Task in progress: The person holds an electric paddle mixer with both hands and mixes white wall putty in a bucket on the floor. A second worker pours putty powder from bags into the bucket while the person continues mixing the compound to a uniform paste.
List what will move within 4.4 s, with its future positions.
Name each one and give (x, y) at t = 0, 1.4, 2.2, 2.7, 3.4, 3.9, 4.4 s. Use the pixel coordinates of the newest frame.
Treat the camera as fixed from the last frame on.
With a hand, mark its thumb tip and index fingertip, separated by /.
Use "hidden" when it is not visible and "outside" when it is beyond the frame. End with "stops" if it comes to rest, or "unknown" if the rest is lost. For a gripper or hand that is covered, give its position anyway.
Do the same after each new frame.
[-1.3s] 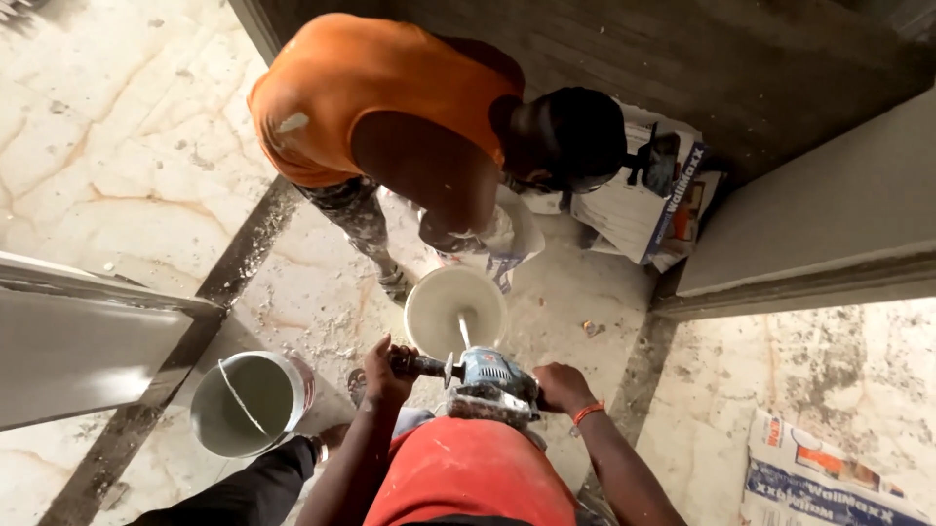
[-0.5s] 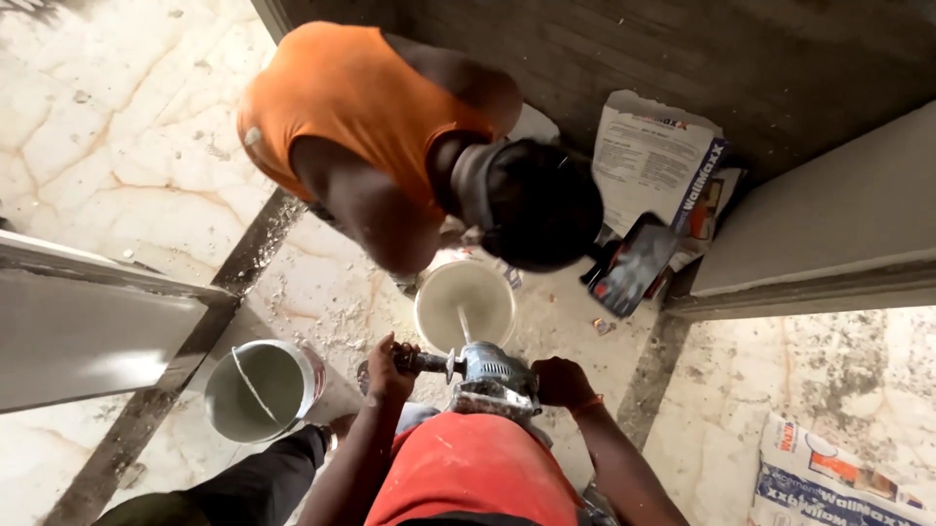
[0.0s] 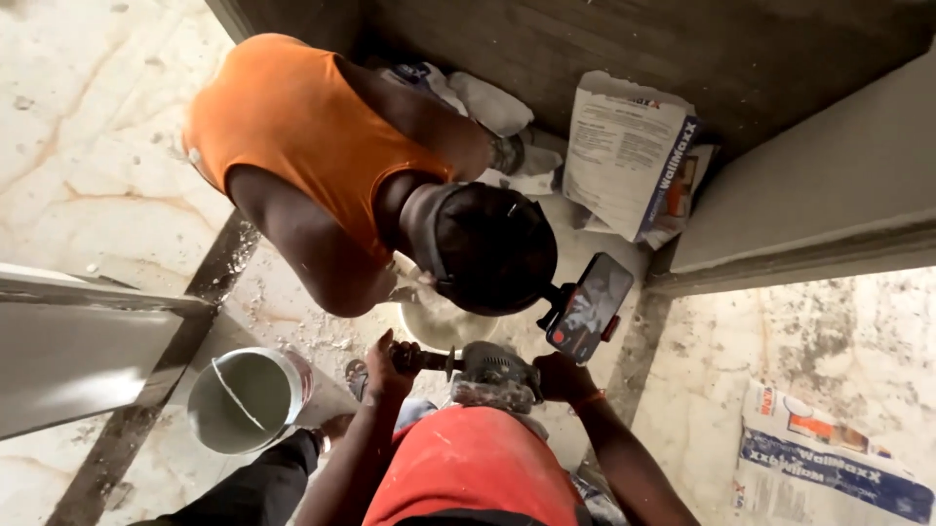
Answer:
blue-grey electric paddle mixer: (491, 371) (471, 372) (487, 370) (478, 364) (478, 374) (479, 363) (485, 369)
left hand: (388, 330)/(393, 346) (370, 341)/(377, 348) (383, 338)/(389, 345) (375, 333)/(378, 342) (382, 336)/(385, 346) (378, 332)/(381, 342) (385, 329)/(388, 340)
right hand: (534, 377)/(540, 373) (519, 370)/(522, 369) stops

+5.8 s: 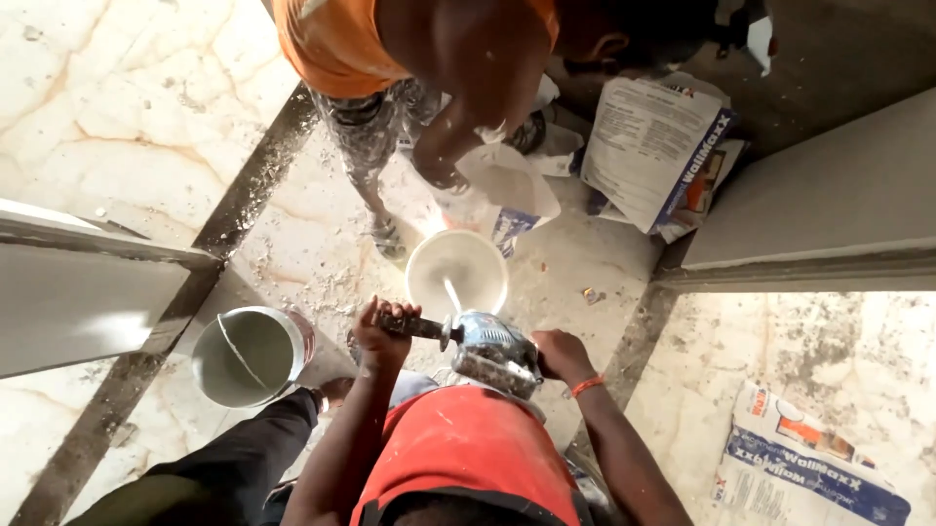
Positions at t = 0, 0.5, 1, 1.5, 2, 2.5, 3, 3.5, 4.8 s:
blue-grey electric paddle mixer: (488, 343) (505, 348) (494, 346) (509, 338) (481, 342) (475, 341) (481, 353) (472, 351) (481, 356)
left hand: (373, 295)/(383, 309) (393, 288)/(400, 305) (380, 297)/(386, 320) (398, 285)/(401, 308) (389, 262)/(386, 282) (376, 273)/(376, 291) (387, 281)/(385, 298) (373, 284)/(372, 303) (386, 285)/(382, 306)
right hand: (535, 348)/(536, 346) (552, 359)/(553, 357) (537, 351)/(543, 352) (555, 349)/(561, 346) (513, 367)/(519, 360) (519, 358)/(526, 359) (519, 381)/(522, 375) (513, 365)/(516, 359) (523, 372)/(530, 371)

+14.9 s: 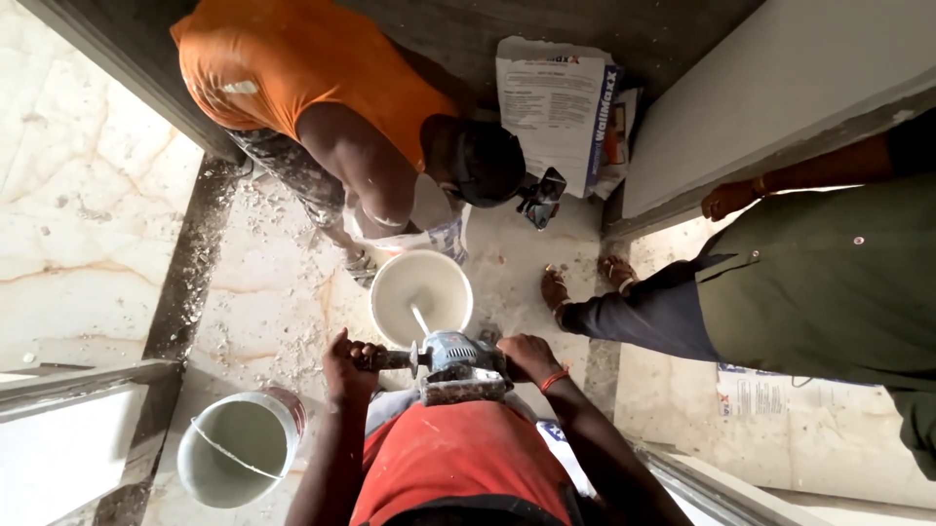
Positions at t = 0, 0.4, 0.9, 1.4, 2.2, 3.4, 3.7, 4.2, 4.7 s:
blue-grey electric paddle mixer: (458, 362) (464, 358) (465, 361) (462, 362) (463, 361) (469, 359) (473, 349) (468, 317) (461, 320)
left hand: (343, 331)/(347, 348) (350, 327)/(352, 344) (353, 326)/(355, 345) (348, 328)/(350, 349) (349, 328)/(351, 349) (351, 326)/(353, 348) (353, 313)/(354, 336) (343, 283)/(346, 306) (335, 287)/(337, 307)
right hand: (499, 357)/(505, 354) (508, 351)/(513, 349) (507, 360)/(513, 355) (503, 360)/(509, 355) (503, 364)/(512, 355) (517, 360)/(521, 351) (518, 342)/(524, 341) (520, 314)/(523, 311) (511, 322)/(515, 317)

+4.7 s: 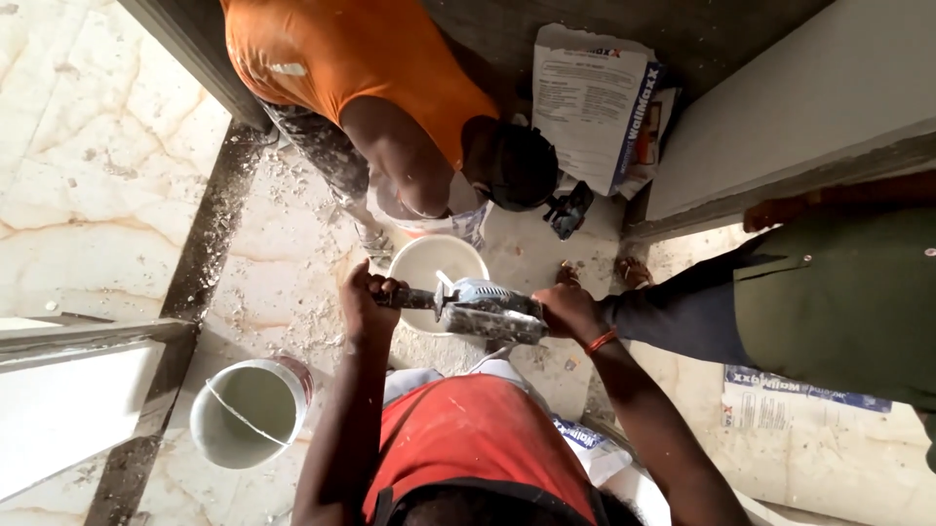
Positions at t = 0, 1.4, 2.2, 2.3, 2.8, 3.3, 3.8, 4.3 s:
blue-grey electric paddle mixer: (486, 307) (479, 321) (487, 337) (487, 339) (488, 344) (490, 346) (501, 343) (485, 347)
left hand: (363, 263)/(365, 283) (349, 290)/(353, 309) (362, 298)/(364, 315) (363, 298)/(365, 316) (367, 302)/(368, 319) (368, 301)/(370, 321) (370, 292)/(371, 314) (360, 299)/(361, 320)
right hand: (535, 314)/(539, 309) (531, 319)/(536, 316) (539, 336)/(538, 329) (538, 335)/(539, 329) (536, 346)/(538, 338) (544, 346)/(542, 341) (553, 346)/(554, 342) (535, 345)/(541, 343)

